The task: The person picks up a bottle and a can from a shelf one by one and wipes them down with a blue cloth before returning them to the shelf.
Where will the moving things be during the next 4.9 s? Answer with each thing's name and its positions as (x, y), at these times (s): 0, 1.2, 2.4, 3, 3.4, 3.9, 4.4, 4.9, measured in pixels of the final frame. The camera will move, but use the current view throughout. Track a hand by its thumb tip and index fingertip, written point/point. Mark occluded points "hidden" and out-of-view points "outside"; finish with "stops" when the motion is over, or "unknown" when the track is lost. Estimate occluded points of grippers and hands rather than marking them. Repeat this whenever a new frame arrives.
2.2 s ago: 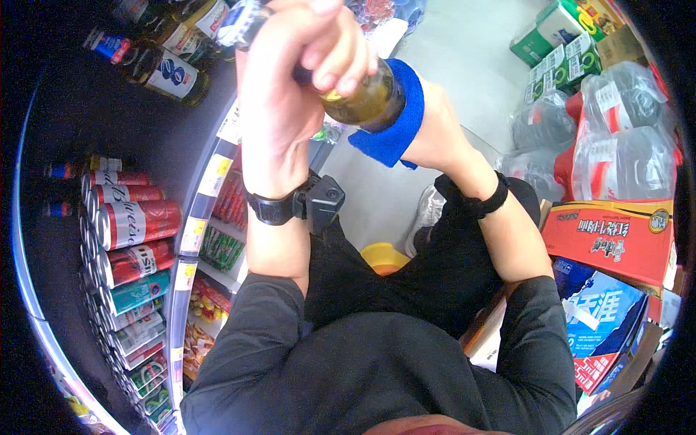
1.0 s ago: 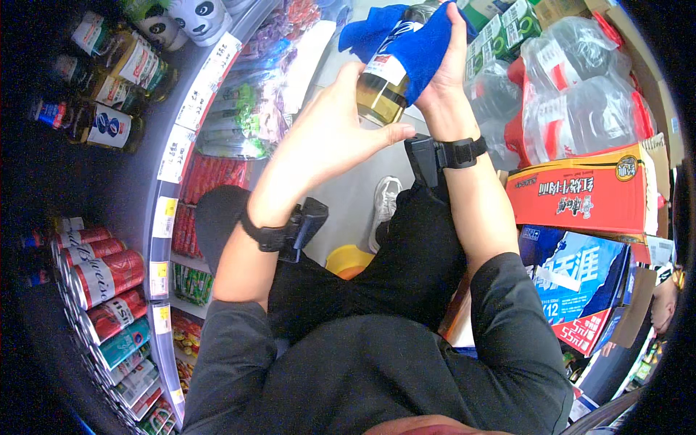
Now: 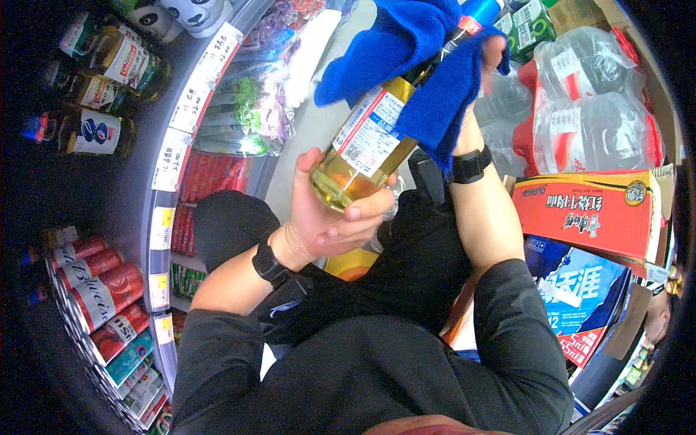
glass beer bottle with blue neck label: (383, 122) (359, 81) (347, 64) (381, 100) (387, 123) (373, 95) (352, 124) (362, 185)
blue cloth: (424, 71) (376, 65) (373, 72) (417, 42) (431, 46) (437, 46) (378, 71) (384, 90)
left hand: (306, 137)/(397, 174) (335, 134)/(315, 82) (355, 136)/(311, 82) (368, 173)/(350, 107) (312, 146)/(387, 161) (338, 139)/(329, 88) (380, 153)/(338, 100) (374, 205)/(389, 161)
right hand: (487, 27)/outside (377, 23)/(386, 17) (329, 63)/(337, 51) (452, 2)/(410, 2) (476, 5)/(437, 2) (472, 5)/(452, 8) (391, 24)/(375, 32) (409, 21)/(386, 37)

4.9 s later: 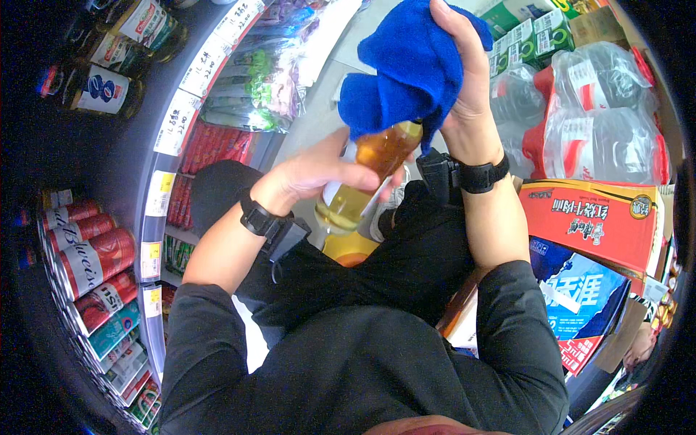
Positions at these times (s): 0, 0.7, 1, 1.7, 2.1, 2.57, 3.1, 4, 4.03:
glass beer bottle with blue neck label: (375, 161) (373, 128) (366, 122) (382, 162) (381, 159) (365, 125) (294, 77) (70, 143) (71, 141)
blue cloth: (407, 67) (410, 48) (414, 58) (433, 97) (426, 81) (349, 72) (370, 83) (353, 81) (353, 82)
left hand: (385, 183)/(402, 143) (389, 158)/(381, 119) (374, 149)/(361, 114) (381, 194)/(385, 154) (381, 201)/(389, 157) (380, 173)/(382, 138) (339, 115)/(289, 51) (100, 110)/(62, 135) (98, 107)/(62, 132)
right hand: (438, 4)/(414, 17) outside/(417, 12) (396, 14)/(406, 36) (401, 44)/(394, 74) (412, 22)/(385, 33) (346, 28)/(346, 55) (339, 53)/(343, 50) (332, 49)/(333, 53) (331, 49)/(333, 54)

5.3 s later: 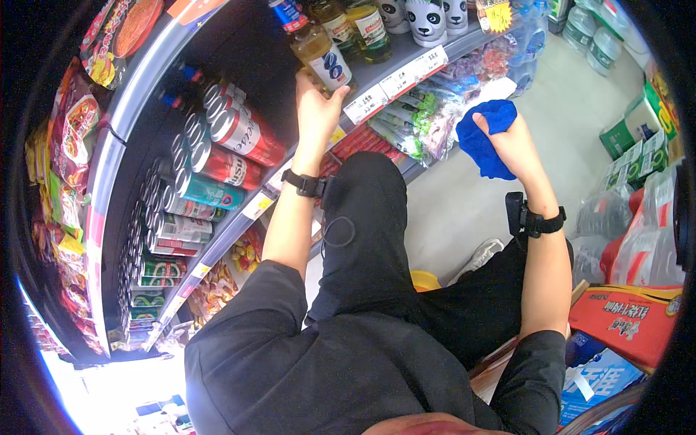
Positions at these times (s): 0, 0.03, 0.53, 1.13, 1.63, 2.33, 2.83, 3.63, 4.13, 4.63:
glass beer bottle with blue neck label: (319, 54) (320, 53) (335, 50) (338, 50) (338, 49) (338, 48) (335, 49) (342, 59) stops
left hand: (348, 85)/(316, 68) (348, 85)/(317, 68) (358, 78)/(325, 62) (369, 74)/(303, 49) (370, 73)/(302, 50) (369, 71)/(300, 50) (368, 71)/(301, 50) (347, 65)/(305, 44) outside outside

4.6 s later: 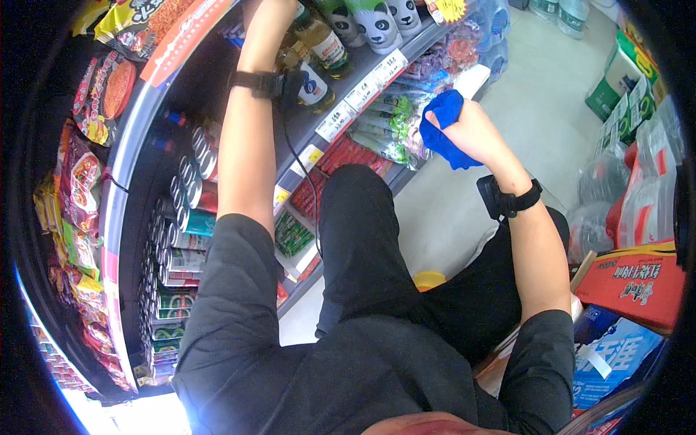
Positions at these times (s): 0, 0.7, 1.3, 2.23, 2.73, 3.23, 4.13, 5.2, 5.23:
blue cloth: (445, 129) (444, 128) (441, 129) (447, 145) (458, 159) (455, 136) (443, 181) (456, 225) (456, 232)
yellow plastic stool: (428, 281) (428, 281) (428, 281) (428, 281) (428, 281) (433, 279) hidden (384, 327) (385, 327)
glass beer bottle with green and white label: (323, 45) (337, 44) (334, 46) hidden hidden hidden hidden hidden hidden
left hand: outside outside outside (329, 244)/(330, 236) (379, 301)/(387, 303) (436, 300)/(452, 288) unknown
right hand: (432, 110)/(438, 117) (434, 112)/(438, 121) (431, 111)/(438, 115) (432, 126)/(438, 122) (429, 115)/(433, 102) (430, 88)/(442, 83) (440, 132)/(462, 120) (525, 205)/(465, 166) (523, 212)/(467, 180)

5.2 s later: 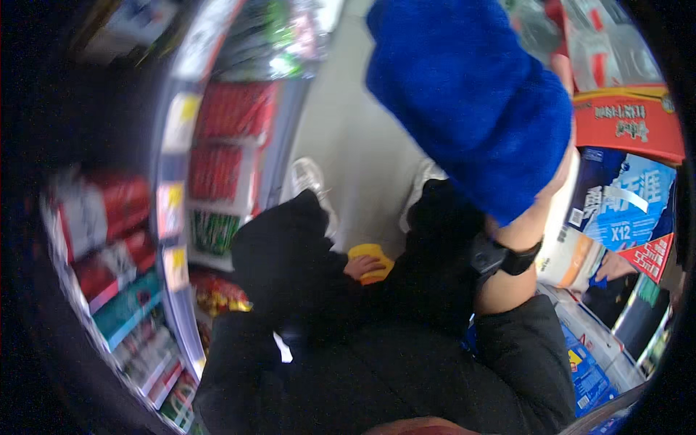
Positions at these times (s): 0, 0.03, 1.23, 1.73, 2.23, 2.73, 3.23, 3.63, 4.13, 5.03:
blue cloth: (470, 100) (478, 108) (483, 189) (462, 143) (382, 197) (387, 208) (396, 182) (522, 134) (437, 184) (462, 211)
left hand: (372, 275)/(379, 262) (371, 273)/(379, 261) (329, 267)/(322, 269) (332, 156)/(332, 148) (329, 167)/(330, 171) (318, 206)/(321, 207) (285, 229)/(282, 234) (437, 232)/(424, 194) (383, 174)/(382, 156) (395, 214)/(394, 201)
right hand: (550, 55)/(470, 12) (555, 64)/(491, 28) (433, 174)/(444, 128) (398, 130)/(400, 126) (382, 163)/(379, 159) (380, 199)/(377, 188) (372, 153)/(375, 146) (559, 90)/(541, 76) (436, 162)/(432, 141) (451, 187)/(448, 174)

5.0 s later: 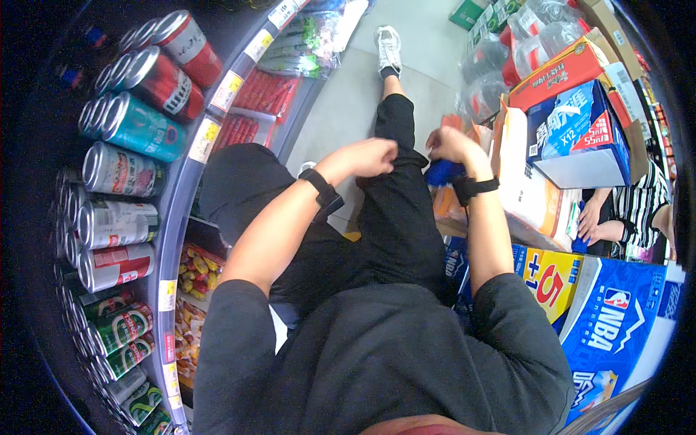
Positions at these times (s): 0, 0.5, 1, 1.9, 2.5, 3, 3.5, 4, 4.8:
blue cloth: (443, 172) (410, 5) (323, 28) (357, 60) (364, 51) (406, 46) (436, 50) (423, 7) (432, 43)
red and white Budweiser can: (189, 48) (189, 48) (189, 48) (189, 48) (193, 44) (376, 0) (410, 45) (388, 19) (397, 40)
left hand: (387, 163)/(387, 154) (283, 33)/(338, 7) (271, 22)/(304, 20) (239, 11)/outside (199, 39)/outside (389, 17)/outside (399, 66)/(384, 33) (365, 15)/(390, 35) (400, 61)/(384, 42)
right hand: (432, 150)/(428, 142) outside outside (345, 58)/(326, 38) (340, 44)/(329, 30) (362, 27)/(357, 11) (437, 10)/(422, 12) outside (437, 16)/(413, 10)

